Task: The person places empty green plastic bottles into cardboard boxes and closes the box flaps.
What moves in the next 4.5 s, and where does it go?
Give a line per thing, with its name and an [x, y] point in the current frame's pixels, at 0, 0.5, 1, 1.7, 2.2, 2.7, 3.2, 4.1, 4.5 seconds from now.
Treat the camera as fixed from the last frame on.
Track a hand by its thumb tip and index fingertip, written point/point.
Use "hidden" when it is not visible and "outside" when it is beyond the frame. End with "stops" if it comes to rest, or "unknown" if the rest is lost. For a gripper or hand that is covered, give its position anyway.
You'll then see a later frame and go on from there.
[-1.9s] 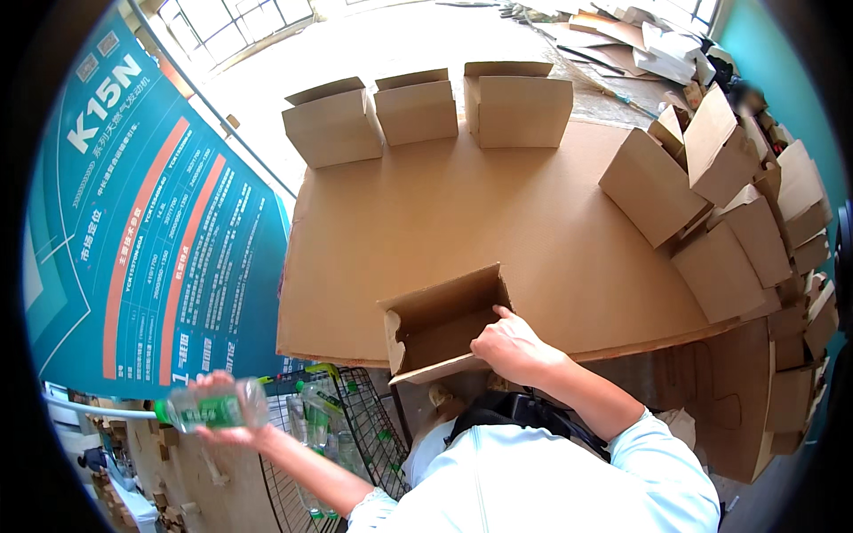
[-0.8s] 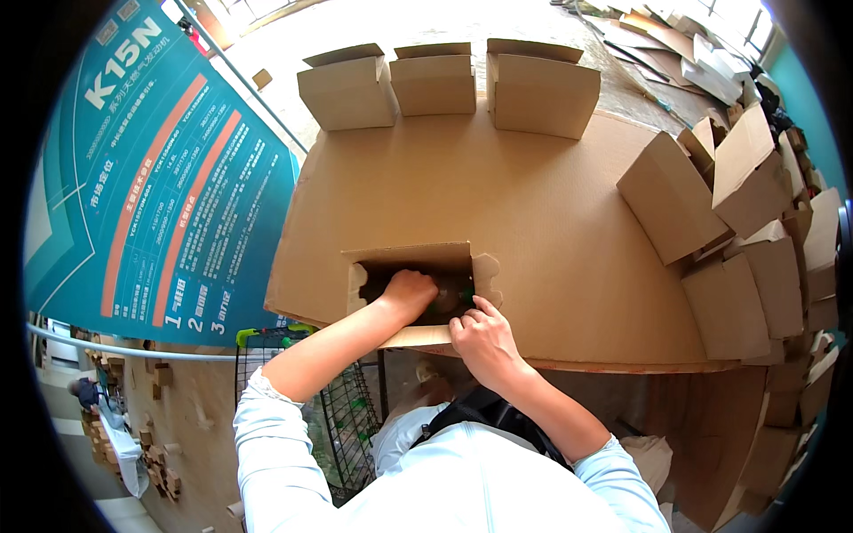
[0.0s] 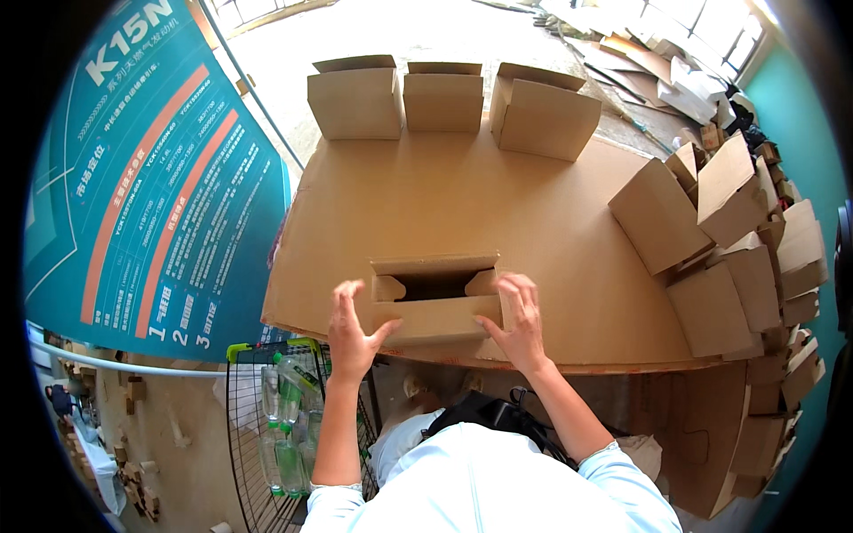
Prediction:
small cardboard box: [435, 306] [444, 307] [421, 272] [352, 143] [344, 137] stops
medium cardboard box: [730, 191] [730, 191] [730, 191] [730, 191] [730, 191] [730, 191] [731, 172] [412, 290] [419, 298]
left hand: [395, 320]/[368, 286] [423, 345]/[437, 272] [393, 300]/[409, 237] [329, 159]/[340, 115] [356, 189]/[347, 156] [447, 336]/[448, 309] [455, 332]/[455, 306] [307, 455]/[282, 441] [299, 455]/[272, 447]
right hand: [481, 320]/[498, 279] [478, 317]/[480, 284] [500, 295]/[518, 262] [488, 329]/[499, 299] [479, 321]/[491, 293] [627, 216]/[656, 188] [710, 176]/[709, 178] [458, 332]/[448, 322] [462, 351]/[448, 337]

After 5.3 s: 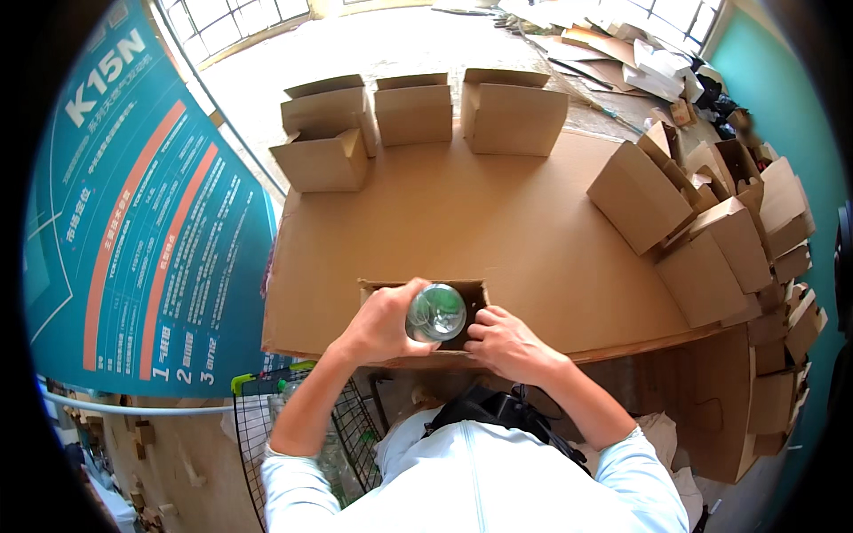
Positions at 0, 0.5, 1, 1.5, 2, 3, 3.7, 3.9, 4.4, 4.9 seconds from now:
medium cardboard box: [426, 320] [411, 325] [406, 322] [409, 325] [423, 304] [418, 146] stops
large cardboard box: [640, 196] [640, 196] [640, 196] [640, 196] [640, 196] [640, 196] [640, 196] [651, 199] [548, 224] [413, 306]
clear green-capped plastic bottle: [435, 313] [427, 330] [409, 320] hidden hidden hidden hidden hidden hidden hidden
left hand: [431, 341]/[425, 295] [423, 336]/[423, 330] [371, 355]/[353, 327] [390, 356]/[390, 295] [393, 328]/[402, 282] [396, 158]/[403, 120] [389, 311]/[377, 277] [369, 353]/[352, 329] [317, 447]/[303, 440] [350, 482]/[314, 474]
right hand: [481, 358]/[476, 354] [461, 361]/[458, 353] [456, 347]/[459, 316] [447, 354]/[428, 311] [468, 320]/[477, 270] [512, 332]/[522, 303] [621, 205]/[646, 176] [643, 195]/[651, 176] [557, 255]/[566, 250] [448, 343]/[443, 331]

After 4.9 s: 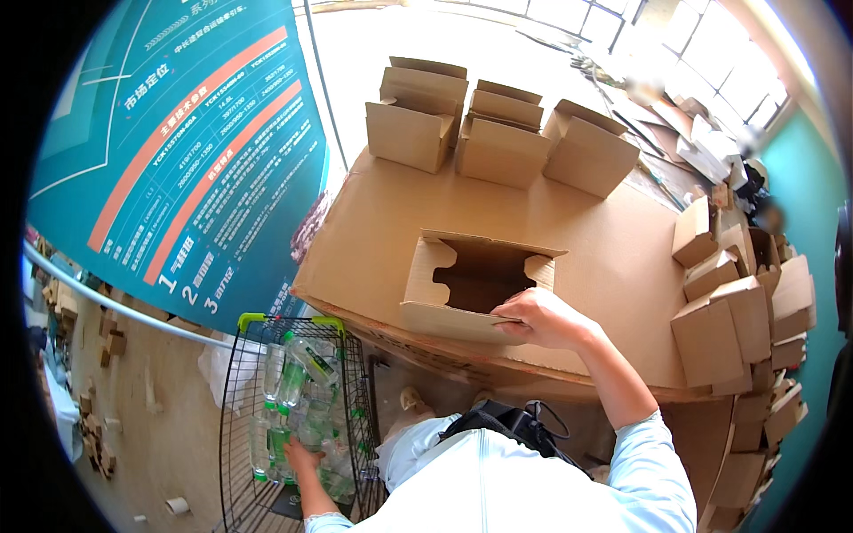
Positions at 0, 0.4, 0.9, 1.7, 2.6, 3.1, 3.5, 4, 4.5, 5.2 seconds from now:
large cardboard box: [480, 286] [487, 300] [495, 306] [495, 303] [483, 297] [489, 300] [486, 296] [484, 295] [502, 293] [489, 296]
clear green-capped plastic bottle: [307, 433] [282, 443] [347, 287] [462, 303] [478, 296] stops
clear green-capped plastic bottle: [311, 360] [311, 360] [311, 360] [311, 360] [311, 360] [311, 360] [313, 359] [263, 288] [500, 310] [479, 327]
left hand: [323, 454]/[289, 436] [300, 438]/[267, 431] [344, 337]/[326, 231] [467, 304]/[464, 300] [306, 380]/[306, 381] [327, 364]/[320, 363] [306, 351]/[312, 353] [224, 309]/[259, 258] [463, 328]/[477, 294] [429, 348]/[422, 330]
right hand: [502, 329]/[498, 318] [527, 354]/[526, 341] [532, 360]/[535, 356] [520, 363]/[522, 358] [542, 347]/[546, 341] [545, 359]/[552, 349] [537, 361]/[544, 351] [530, 356]/[535, 350] [538, 349]/[543, 346] [519, 359]/[527, 338]

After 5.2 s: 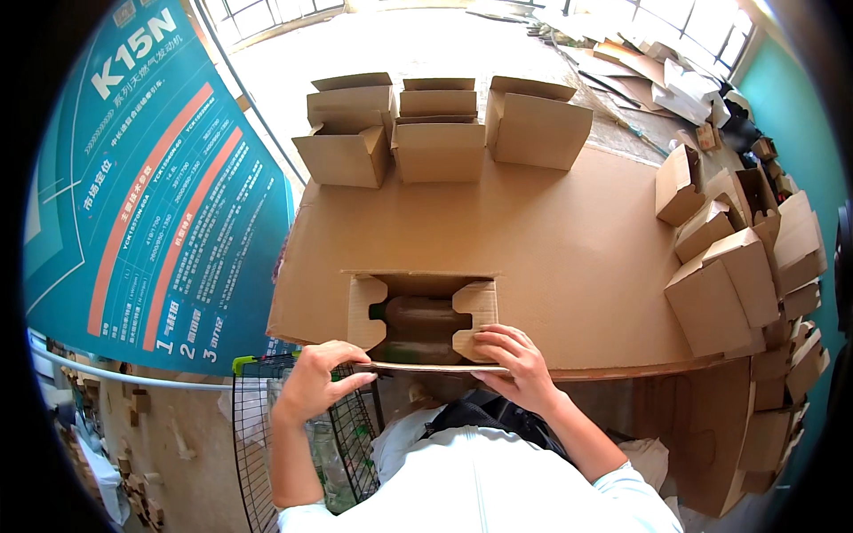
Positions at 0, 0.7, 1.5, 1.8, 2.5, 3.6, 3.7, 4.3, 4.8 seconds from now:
large cardboard box: [421, 320] [421, 318] [445, 296] [505, 249] [540, 165] stops
small cardboard box: [744, 276] [744, 276] [744, 276] [744, 276] [744, 276] [762, 216] [735, 188] [443, 318] [456, 339]
left hand: [372, 379]/[365, 362] [388, 347]/[388, 275] [404, 344]/[419, 274] [456, 287]/[476, 223] [494, 181]/[515, 135] [456, 291]/[452, 264] [441, 310]/[434, 283] [294, 447]/[280, 440] [311, 429]/[289, 419]
right hand: [476, 372]/[479, 350] [454, 354]/[458, 305] [488, 352]/[483, 291] [534, 295]/[534, 237] [559, 195]/[562, 153] [776, 250]/[779, 246] [748, 246]/[748, 237] [485, 348]/[459, 330] [496, 373]/[473, 354]

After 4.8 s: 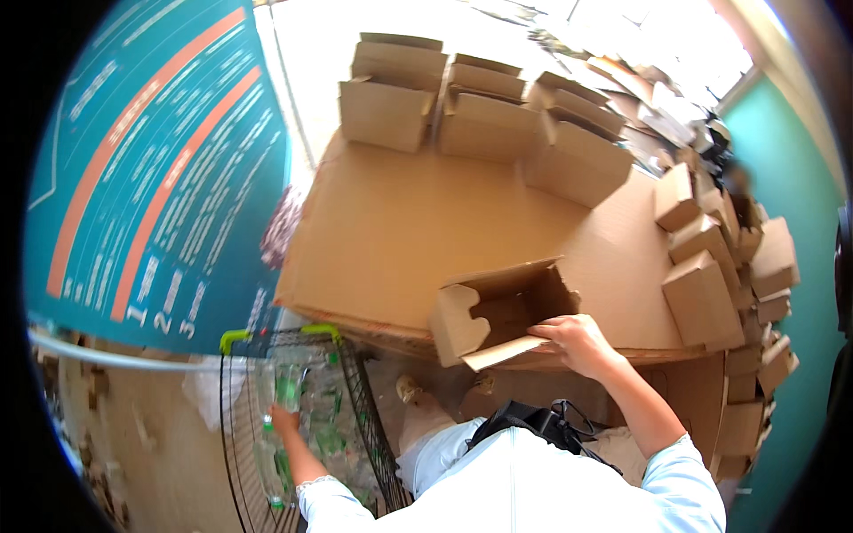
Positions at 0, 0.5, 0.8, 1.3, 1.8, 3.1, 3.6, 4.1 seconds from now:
small cardboard box: [504, 316] [503, 317] [500, 311] [495, 305] [487, 304] [486, 307] [483, 308] [402, 190]
clear green-capped plastic bottle: [287, 386] [296, 383] [280, 417] [467, 273] [475, 306] hidden hidden hidden
left hand: [299, 413]/[274, 401] [317, 396]/[300, 399] [286, 418]/[283, 413] [532, 318]/[512, 250] [466, 336]/[466, 298] [457, 324]/[456, 259] [446, 341]/[479, 286] [395, 294]/[382, 247]
right hand: [552, 349]/[533, 329] [537, 357]/[524, 339] [550, 345]/[539, 331] [546, 338]/[539, 339] [526, 341]/[524, 340] [517, 328]/[517, 275] [507, 338]/[495, 280] [430, 223]/[424, 171]

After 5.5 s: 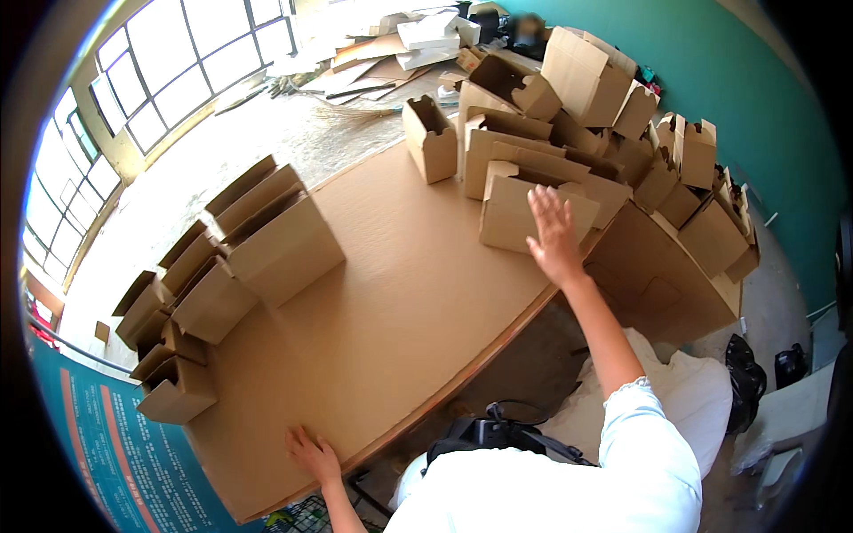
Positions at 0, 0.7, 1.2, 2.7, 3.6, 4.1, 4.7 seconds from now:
medium cardboard box: [533, 213] [401, 288] [285, 400] [279, 406] [304, 426] [301, 424] [298, 416]
clear green-capped plastic bottle: hidden hidden hidden outside [330, 412] [334, 405] [299, 424]
left hand: [318, 440]/[296, 424] [361, 462]/[349, 453] outside outside [331, 442]/[312, 410] [325, 416]/[325, 414] outside
right hand: [528, 238]/[531, 193] [446, 295]/[443, 292] [330, 403]/[319, 404] [329, 395]/[326, 381] [369, 433]/[372, 425] [364, 429]/[366, 422] [361, 423]/[359, 413]

